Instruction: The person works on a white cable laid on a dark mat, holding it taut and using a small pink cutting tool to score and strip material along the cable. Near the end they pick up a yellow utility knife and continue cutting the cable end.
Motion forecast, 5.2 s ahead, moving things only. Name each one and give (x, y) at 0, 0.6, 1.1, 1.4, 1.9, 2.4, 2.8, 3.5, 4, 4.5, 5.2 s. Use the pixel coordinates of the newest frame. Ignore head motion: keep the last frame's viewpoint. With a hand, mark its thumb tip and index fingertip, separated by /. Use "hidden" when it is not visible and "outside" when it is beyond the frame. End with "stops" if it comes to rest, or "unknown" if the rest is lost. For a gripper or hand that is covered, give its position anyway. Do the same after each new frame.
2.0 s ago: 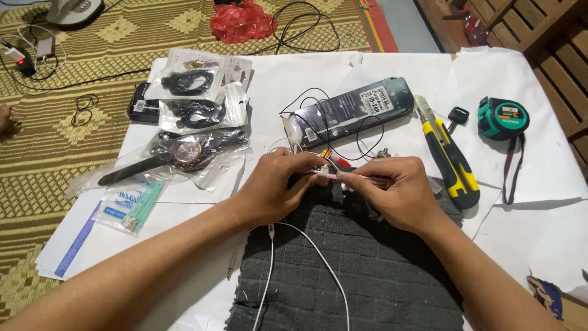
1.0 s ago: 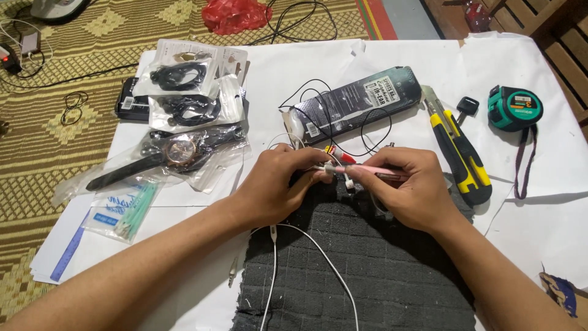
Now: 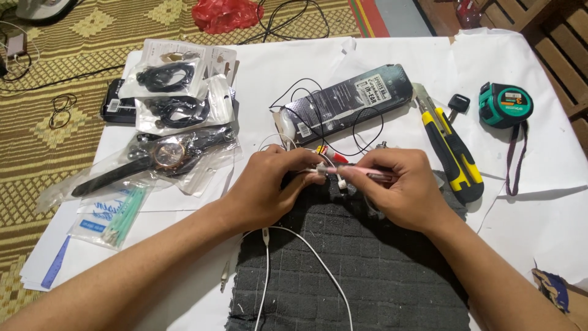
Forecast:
pink pen-shaped tool: (362, 171) (362, 172) (363, 170) (353, 168) (344, 168) (345, 169) (341, 171) (346, 174) (349, 172) (365, 168) (363, 166)
right hand: (344, 172)/(351, 186) (341, 178)/(349, 180) (344, 180)/(348, 168) (349, 168)/(344, 166) (345, 158)/(340, 176) (344, 155)/(341, 179) (345, 160)/(342, 182) (347, 157)/(348, 186) (350, 157)/(353, 185) (346, 171)/(355, 178) (344, 167)/(353, 178)

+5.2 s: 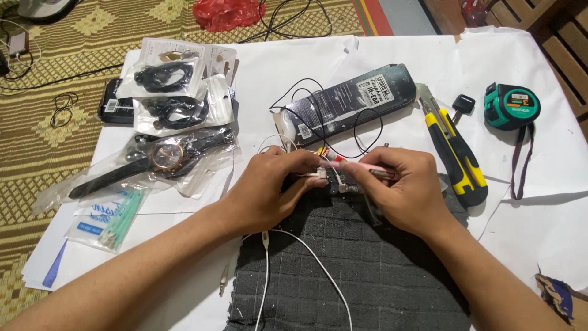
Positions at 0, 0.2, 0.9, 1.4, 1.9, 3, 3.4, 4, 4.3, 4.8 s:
white wired earphones: (266, 239) (266, 239) (266, 238) (267, 236) (268, 238) (273, 239) (272, 239) (266, 235) (264, 236) (279, 225)
pink pen-shaped tool: (365, 167) (365, 170) (370, 165) (371, 168) (368, 169) (370, 164) (369, 166) (357, 182) (351, 215) (318, 237)
left hand: (318, 181)/(321, 168) (317, 182)/(321, 169) (317, 180)/(321, 166) (318, 169)/(323, 169) (318, 171)/(323, 172) (319, 166)/(313, 174) (317, 166)/(314, 173) (305, 156)/(298, 147) (277, 189)/(269, 178) (261, 220)/(262, 216)
right hand: (345, 168)/(354, 180) (346, 173)/(355, 184) (351, 167)/(359, 181) (349, 168)/(355, 181) (349, 170)/(354, 184) (351, 166)/(354, 177) (349, 167)/(356, 178) (347, 178)/(361, 186) (338, 232)/(373, 228) (336, 276)/(330, 251)

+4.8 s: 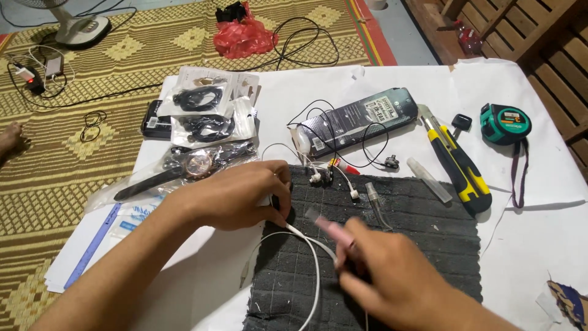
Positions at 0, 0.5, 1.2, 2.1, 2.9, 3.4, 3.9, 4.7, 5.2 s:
white wired earphones: (294, 230) (325, 182) (320, 218) (333, 203) (344, 188) (344, 193) (344, 199) stops
pink pen-shaped tool: (335, 232) (377, 179) (442, 189) (449, 185) (421, 178) (390, 165) stops
frosted small spray vial: (429, 180) (429, 180) (429, 180) (429, 180) (429, 180) (421, 170) (417, 181) (397, 185) (401, 181)
left hand: (278, 225)/(278, 222) (305, 186)/(302, 185) (313, 245)/(291, 239) (306, 220)/(277, 218) (318, 186)/(313, 185) (333, 203)/(328, 196) (329, 202)/(329, 201) stops
right hand: (347, 277)/(341, 253) (374, 187)/(361, 195) (417, 216)/(414, 192) (418, 214)/(421, 204) (412, 194)/(422, 187) (428, 189)/(433, 165) (411, 188)/(399, 192) (377, 195)/(374, 187) (381, 187)/(370, 174)

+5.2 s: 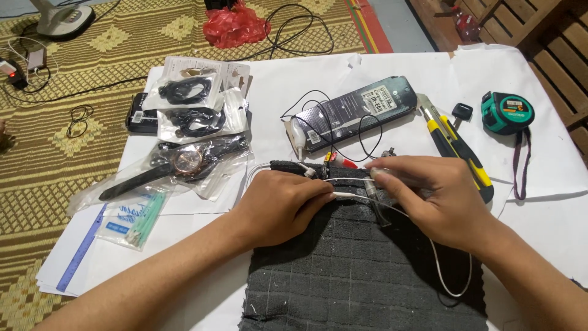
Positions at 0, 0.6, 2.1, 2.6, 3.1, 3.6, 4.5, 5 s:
white wired earphones: (343, 195) (342, 195) (347, 207) stops
frosted small spray vial: (404, 179) (411, 193) (419, 159) stops
clear small spray vial: (377, 204) (377, 204) (371, 195) (388, 183) (385, 193) stops
right hand: (380, 181)/(368, 168) (391, 202)/(384, 190) (369, 204)/(383, 194) (387, 195)/(370, 173) (366, 196)/(374, 198) (366, 194)/(365, 199) (367, 199)/(368, 193) (367, 191)/(366, 172)

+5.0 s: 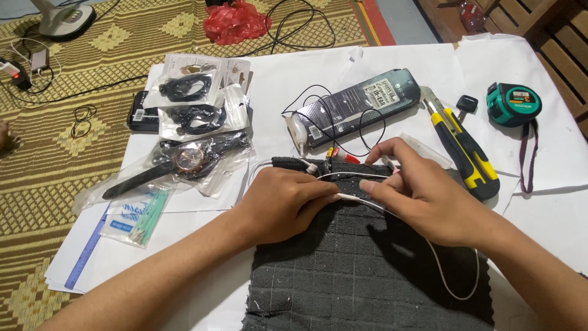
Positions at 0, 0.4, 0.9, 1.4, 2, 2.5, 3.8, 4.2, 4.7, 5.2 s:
clear small spray vial: (384, 184) hidden hidden hidden hidden hidden (364, 208) (365, 196) (371, 193) (373, 197)
right hand: (368, 185)/(367, 165) (353, 181)/(354, 170) (350, 179)/(356, 171) (352, 179)/(356, 174) (359, 181)/(362, 174) (365, 176)/(365, 170) (359, 219)/(350, 205) (359, 195)/(358, 197) (358, 186)/(364, 181) (357, 190)/(362, 187)

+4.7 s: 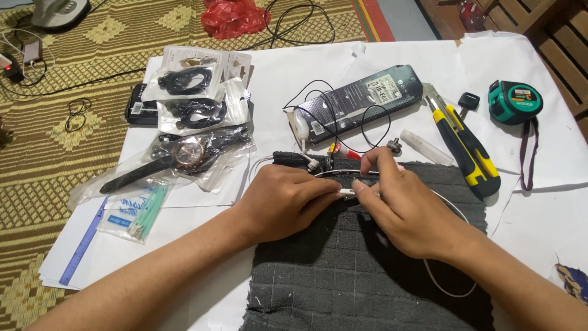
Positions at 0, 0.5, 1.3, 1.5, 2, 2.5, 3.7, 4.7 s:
clear small spray vial: (372, 190) (374, 194) hidden hidden hidden hidden (399, 175) (389, 176)
right hand: (359, 183)/(365, 178) (358, 187)/(363, 184) (365, 180)/(367, 175) (369, 180)/(369, 177) (375, 177)/(374, 175) (369, 179)/(371, 177) (396, 190)/(384, 172) (387, 181)/(368, 172)

